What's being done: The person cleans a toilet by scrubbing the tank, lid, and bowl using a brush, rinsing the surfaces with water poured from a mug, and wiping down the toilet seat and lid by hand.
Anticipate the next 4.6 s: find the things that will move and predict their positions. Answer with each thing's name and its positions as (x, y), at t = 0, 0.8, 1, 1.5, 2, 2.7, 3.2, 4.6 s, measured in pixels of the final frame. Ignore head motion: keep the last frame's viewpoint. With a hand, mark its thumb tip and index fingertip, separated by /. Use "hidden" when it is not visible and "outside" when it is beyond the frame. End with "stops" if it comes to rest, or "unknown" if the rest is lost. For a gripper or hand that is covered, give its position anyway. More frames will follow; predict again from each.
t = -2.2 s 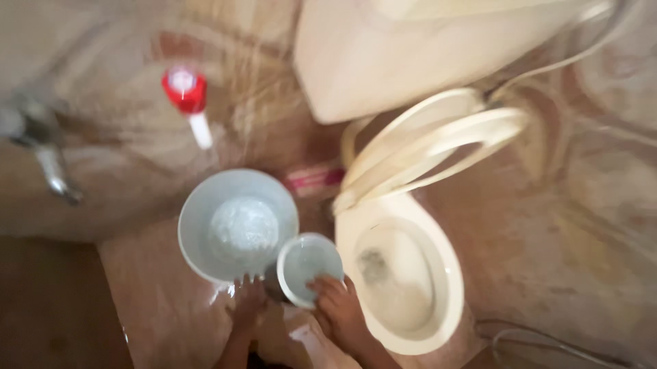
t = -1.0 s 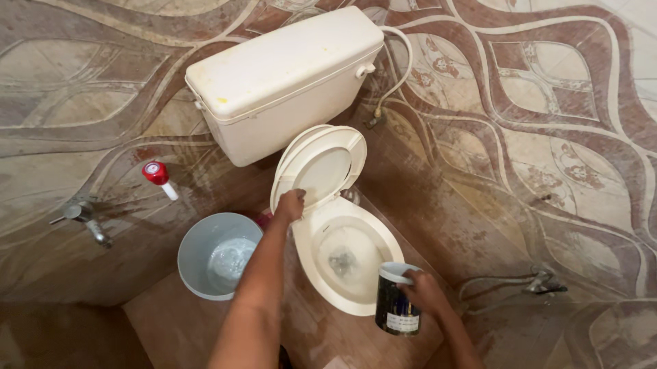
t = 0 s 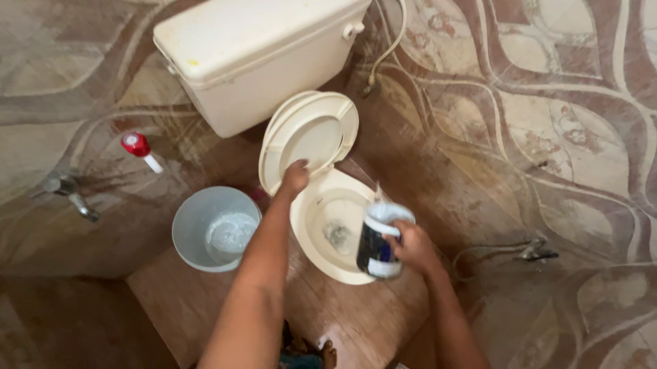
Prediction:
dark labeled plastic mug with white interior: (383, 241) (395, 302) (374, 256) (420, 299) (390, 301) (426, 309) (428, 285) (230, 237)
cream toilet seat ring: (311, 142) (327, 138) (327, 138) (327, 138) (327, 138) (327, 138) (327, 138) (321, 139)
left hand: (304, 167)/(306, 157) (317, 201)/(317, 192) (327, 207)/(327, 197) (325, 212)/(325, 203) (362, 226)/(363, 220) (344, 232)/(342, 229) (349, 232)/(350, 225) (277, 164)/(274, 157)
right hand: (384, 237)/(389, 226) (388, 283)/(385, 275) (383, 261)/(381, 254) (423, 287)/(421, 277) (401, 293)/(395, 284) (428, 279)/(423, 273) (441, 249)/(436, 248) (291, 136)/(309, 106)

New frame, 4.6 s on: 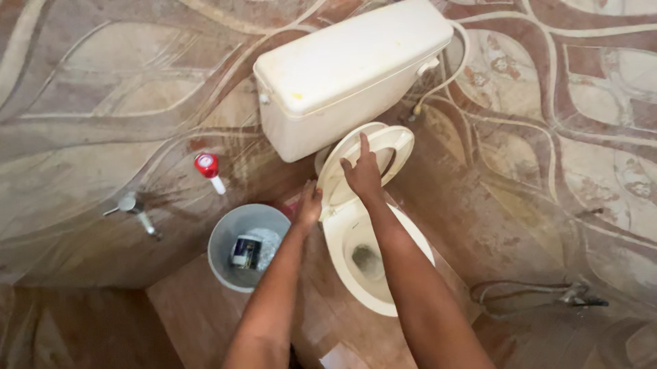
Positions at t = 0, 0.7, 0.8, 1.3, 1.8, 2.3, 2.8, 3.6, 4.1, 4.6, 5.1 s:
cream toilet seat ring: (372, 167) (387, 232) (383, 246) (374, 244) hidden hidden hidden hidden hidden hidden hidden
cream toilet lid: (349, 161) (356, 165) (359, 172) (363, 184) (378, 248) (378, 248) (390, 264) stops
left hand: (321, 186)/(314, 177) (317, 199)/(315, 204) (319, 198)/(313, 202) (336, 202)/(326, 207) (342, 236)/(333, 247) (344, 244)/(343, 244) (367, 241)/(358, 243) (373, 257)/(376, 251) (437, 267)/(435, 272) (421, 305)/(404, 263) (388, 293)/(373, 270)
right hand: (343, 161)/(365, 134) (403, 272)/(417, 269) (415, 289)/(415, 290) (389, 242)/(385, 244) (418, 286)/(395, 291) (388, 273)/(380, 275) (428, 272)/(418, 271) (430, 281)/(422, 278) (483, 302)/(482, 297) (429, 293)/(440, 268) (453, 295)/(441, 277)

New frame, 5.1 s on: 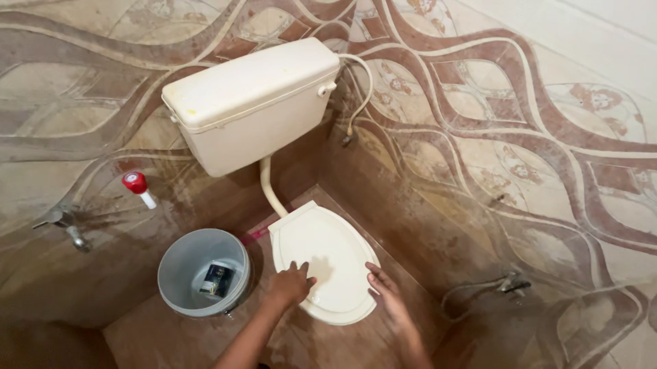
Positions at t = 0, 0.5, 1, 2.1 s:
left hand: (316, 279)/(305, 263) (332, 266)/(326, 253) (305, 259)/(315, 243) (324, 263)/(312, 239)
right hand: (371, 272)/(367, 261) (356, 283)/(358, 263) (366, 285)/(363, 271) (380, 266)/(374, 254)

